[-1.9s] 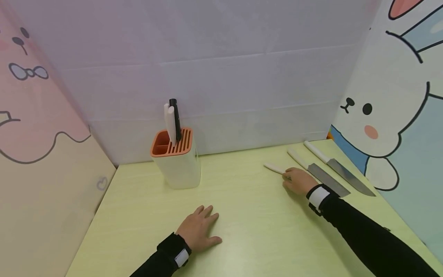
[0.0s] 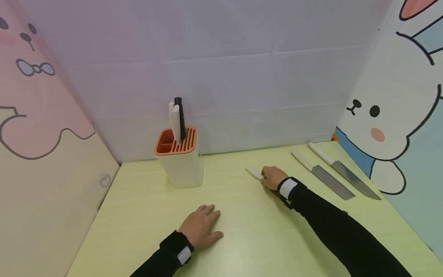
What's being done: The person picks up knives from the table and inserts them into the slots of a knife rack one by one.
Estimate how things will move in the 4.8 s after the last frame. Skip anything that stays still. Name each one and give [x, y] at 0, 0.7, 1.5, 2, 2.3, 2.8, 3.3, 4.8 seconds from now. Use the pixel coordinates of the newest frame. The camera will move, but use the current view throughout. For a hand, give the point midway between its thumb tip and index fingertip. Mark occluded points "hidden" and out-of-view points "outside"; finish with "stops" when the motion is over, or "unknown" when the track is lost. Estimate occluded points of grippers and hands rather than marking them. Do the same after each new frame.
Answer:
small cream-handled paring knife: [267, 182] [265, 182] [254, 169] [235, 173] [230, 177] [205, 158] [179, 129] [186, 129]
left hand: [220, 223] [219, 215] [239, 200] [239, 174] [234, 171] [206, 155] [177, 123] [186, 129]
right hand: [261, 178] [263, 176] [253, 157] [232, 165] [226, 170] [228, 174] [234, 194] [232, 201]

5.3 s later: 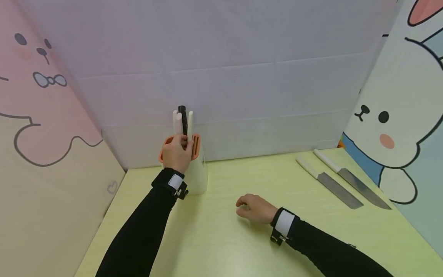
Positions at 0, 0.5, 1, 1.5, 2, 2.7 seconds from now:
left hand: [188, 140] [188, 143] [188, 142] [188, 144] [179, 138] [187, 143]
right hand: [236, 209] [236, 209] [235, 208] [236, 208] [249, 199] [298, 169]

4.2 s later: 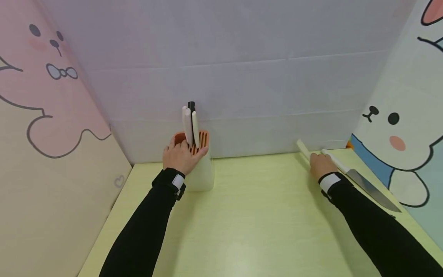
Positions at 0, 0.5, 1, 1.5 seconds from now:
cream-handled rectangular cleaver: [319, 168] [289, 147] [254, 123] [224, 104]
right hand: [313, 164] [282, 140] [251, 114] [222, 99]

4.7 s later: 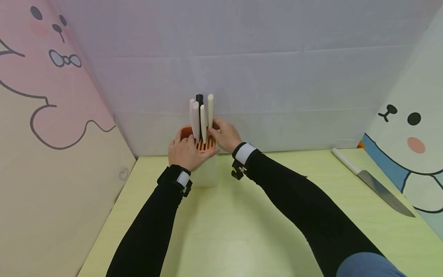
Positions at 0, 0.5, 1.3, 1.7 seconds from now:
right hand: [207, 126] [207, 128] [209, 128] [240, 133]

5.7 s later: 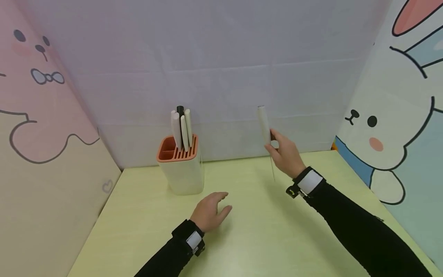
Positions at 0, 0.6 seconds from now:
large white-handled chef's knife: [269, 146] [249, 142]
left hand: [229, 201] [228, 181]
right hand: [266, 137] [252, 131]

